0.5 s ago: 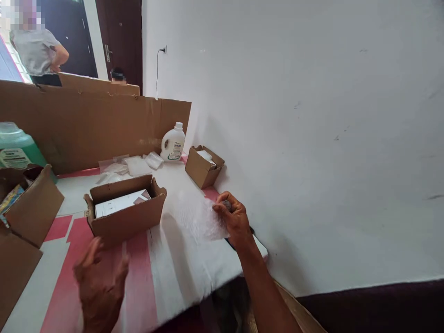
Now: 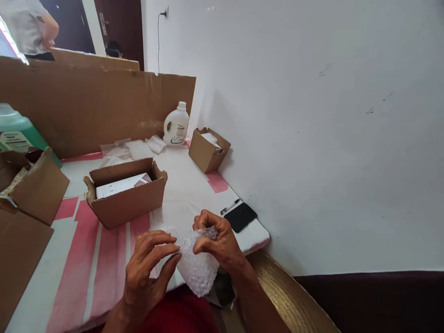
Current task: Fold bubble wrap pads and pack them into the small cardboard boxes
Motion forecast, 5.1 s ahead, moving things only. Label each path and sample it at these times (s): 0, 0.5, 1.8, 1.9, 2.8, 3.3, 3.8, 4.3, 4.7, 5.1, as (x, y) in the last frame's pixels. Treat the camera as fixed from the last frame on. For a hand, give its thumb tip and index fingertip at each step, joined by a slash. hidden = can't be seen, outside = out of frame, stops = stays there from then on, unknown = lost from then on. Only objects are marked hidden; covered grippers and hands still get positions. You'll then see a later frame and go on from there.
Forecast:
bubble wrap sheet: (194, 259) (159, 260) (142, 272) (142, 271) (141, 261) (140, 268) (134, 277) (139, 270) (137, 268) (137, 266)
left hand: (174, 253)/(178, 251) (132, 300)/(146, 288) (119, 230)/(122, 215) (118, 239)/(122, 222) (126, 284)/(112, 254) (85, 330)/(100, 291) (71, 322)/(81, 304) (74, 305)/(70, 305) (80, 293)/(74, 294) (83, 292)/(78, 292)
right hand: (188, 244)/(203, 237) (180, 226)/(184, 234) (118, 296)/(119, 264) (120, 285)/(121, 252) (174, 241)/(181, 216) (197, 275)/(186, 250) (192, 256)/(192, 254) (193, 248)/(193, 255) (190, 241)/(192, 249) (187, 237)/(191, 248)

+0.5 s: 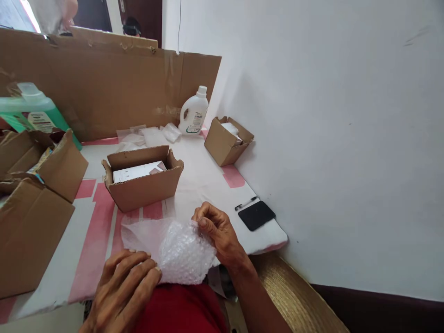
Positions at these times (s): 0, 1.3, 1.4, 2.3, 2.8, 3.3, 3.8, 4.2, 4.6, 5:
bubble wrap sheet: (173, 250) (154, 256) (153, 255) (153, 246) (152, 251) (146, 259) (150, 253) (149, 251) (149, 249) (147, 246)
left hand: (145, 283)/(160, 275) (133, 214)/(136, 200) (132, 223)/(136, 207) (138, 264)/(126, 235) (102, 297)/(115, 267) (90, 290)/(98, 275) (92, 275)/(89, 274) (98, 266)/(93, 266) (100, 266)/(96, 264) (141, 263)/(146, 242)
right hand: (198, 218)/(200, 227) (131, 274)/(133, 245) (133, 264)/(135, 235) (185, 230)/(193, 207) (206, 265)/(197, 240) (203, 247)/(203, 245) (205, 239)/(204, 246) (202, 232)/(203, 240) (199, 228)/(202, 239) (198, 227)/(202, 239)

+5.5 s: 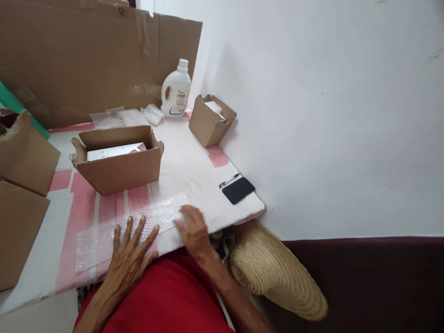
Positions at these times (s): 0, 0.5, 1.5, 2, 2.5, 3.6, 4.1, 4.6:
bubble wrap sheet: (132, 231) (134, 232) (142, 227) (144, 227) (163, 213) (168, 209) stops
left hand: (151, 248)/(157, 230) (150, 248)/(158, 229) (73, 270)/(58, 247) (93, 252)/(80, 265) (149, 218)/(145, 225) (170, 218)/(170, 213) (170, 215)/(171, 217) (174, 220)/(175, 222)
right hand: (175, 223)/(175, 213) (175, 241)/(187, 212) (155, 250)/(149, 233) (155, 249)/(148, 237) (154, 248)/(146, 236) (153, 249)/(149, 240) (152, 248)/(149, 240) (155, 246)/(150, 241)

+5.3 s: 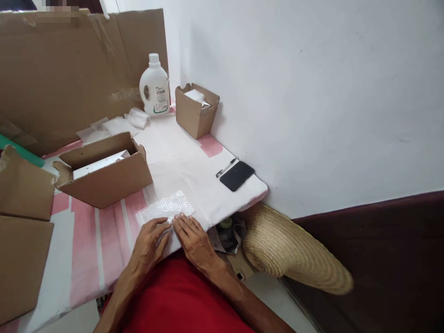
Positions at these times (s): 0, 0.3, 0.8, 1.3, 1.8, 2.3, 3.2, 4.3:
bubble wrap sheet: (166, 212) (166, 213) (165, 211) (179, 201) (179, 203) (179, 210) (143, 186) (103, 162)
left hand: (165, 232)/(169, 226) (149, 226)/(140, 226) (153, 222)/(143, 226) (192, 203)/(182, 205) (188, 203)/(185, 205) (183, 213)/(188, 202) (127, 195)/(134, 185) (106, 170)/(109, 160)
right hand: (181, 234)/(171, 220) (174, 235)/(164, 223) (168, 237)/(167, 221) (176, 235)/(171, 222) (187, 230)/(182, 216) (180, 229)/(180, 213) (159, 192)/(151, 180) (126, 179)/(118, 181)

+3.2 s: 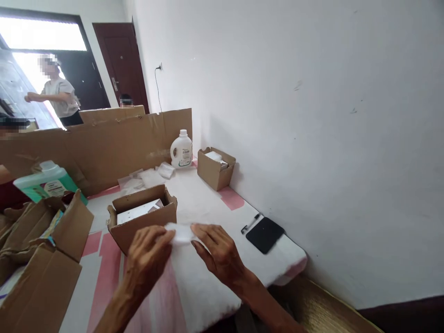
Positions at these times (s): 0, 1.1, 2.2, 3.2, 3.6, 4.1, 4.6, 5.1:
cardboard box with white carton: (142, 216) (142, 216) (143, 223) (248, 186) (245, 188) stops
cardboard box with blue packet: (64, 227) (64, 227) (64, 227) (64, 227) (64, 227) (64, 227) (55, 224) (85, 220)
bubble wrap sheet: (181, 234) (145, 206) (150, 211) (246, 176) stops
left hand: (166, 240)/(174, 232) (147, 214)/(149, 205) (126, 244)/(125, 236) (229, 180)/(228, 178) (231, 181)/(222, 175) (208, 217)/(201, 205) (71, 225)/(52, 217) (79, 229)/(86, 231)
right hand: (195, 242)/(189, 230) (167, 225)/(161, 226) (175, 238)/(183, 214) (255, 212)/(271, 202) (248, 209)/(261, 202) (230, 222)/(246, 213) (146, 262)/(137, 260) (140, 235)/(134, 234)

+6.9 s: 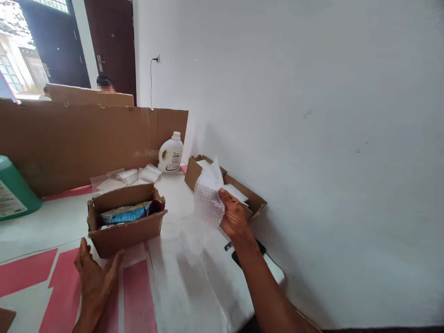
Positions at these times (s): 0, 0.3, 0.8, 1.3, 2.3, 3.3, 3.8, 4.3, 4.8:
bubble wrap sheet: hidden (186, 282) (144, 332) (139, 331) outside outside outside outside outside

